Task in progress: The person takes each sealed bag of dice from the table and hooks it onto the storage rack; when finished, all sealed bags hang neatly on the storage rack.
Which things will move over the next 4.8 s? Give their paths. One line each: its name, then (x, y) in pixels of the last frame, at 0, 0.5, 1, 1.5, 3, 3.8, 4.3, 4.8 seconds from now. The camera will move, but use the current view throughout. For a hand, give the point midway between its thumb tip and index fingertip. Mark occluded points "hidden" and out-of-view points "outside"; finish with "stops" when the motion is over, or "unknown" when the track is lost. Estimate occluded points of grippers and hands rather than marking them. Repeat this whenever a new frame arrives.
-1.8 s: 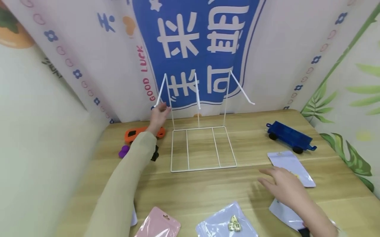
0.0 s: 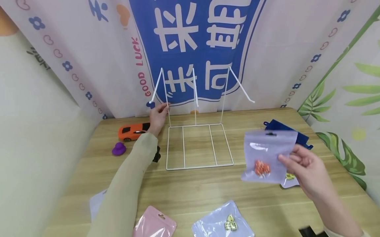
purple bag with red dice: (268, 157) (255, 127) (247, 122) (235, 102) (226, 82) stops
purple bag with yellow dice: (289, 178) (289, 178) (289, 178) (289, 178) (289, 178) (274, 165) (259, 129) (251, 125)
right hand: (275, 155) (263, 126) (254, 120) (241, 101) (288, 160) (272, 160) (262, 127) (255, 122)

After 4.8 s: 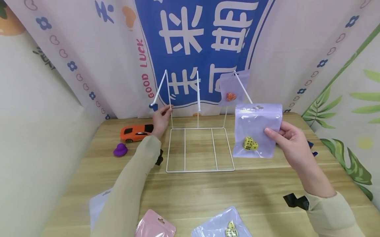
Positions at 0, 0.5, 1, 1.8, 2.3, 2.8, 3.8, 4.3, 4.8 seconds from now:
purple bag with yellow dice: (257, 131) (247, 118) (238, 102) (235, 96) (236, 93) stops
left hand: (167, 107) (167, 107) (167, 108) (167, 108) (167, 108) (167, 108) (167, 108) (155, 112) (205, 219)
right hand: (260, 127) (248, 115) (238, 100) (236, 102) (213, 160) (209, 168) stops

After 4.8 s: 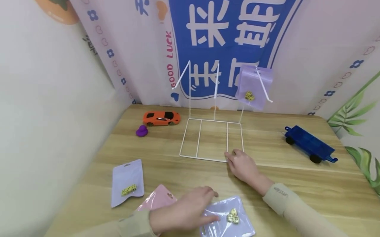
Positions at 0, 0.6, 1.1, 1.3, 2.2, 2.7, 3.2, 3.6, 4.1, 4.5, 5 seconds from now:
purple bag with yellow dice: (228, 219) (227, 221) (219, 216) (213, 186) (212, 136) (216, 120) (219, 117) (220, 111) (221, 90) (219, 85) (220, 86)
left hand: (211, 200) (215, 212) (209, 209) (199, 182) (203, 133) (215, 104) (222, 96) (226, 94) (223, 75) (222, 67) (223, 66)

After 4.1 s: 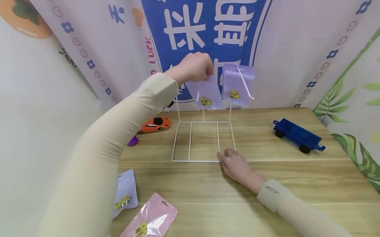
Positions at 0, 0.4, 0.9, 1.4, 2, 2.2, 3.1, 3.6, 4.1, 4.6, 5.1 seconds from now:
pink bag with yellow dice: (150, 219) (150, 219) (150, 219) (150, 219) (144, 225) (146, 223) (143, 139) (142, 125) (148, 116) (160, 94) (156, 87)
left hand: (204, 77) (203, 68) (204, 67) (174, 79) (128, 221) (135, 219) (147, 135) (151, 120) (156, 114) (162, 96) (147, 104)

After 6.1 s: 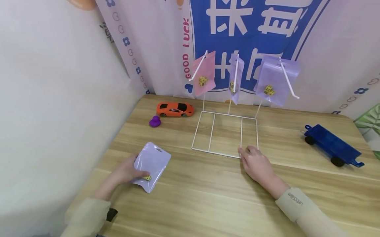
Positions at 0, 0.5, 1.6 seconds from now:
purple bag with yellow dice: (151, 167) (187, 109) hidden
left hand: (141, 166) (178, 115) unknown

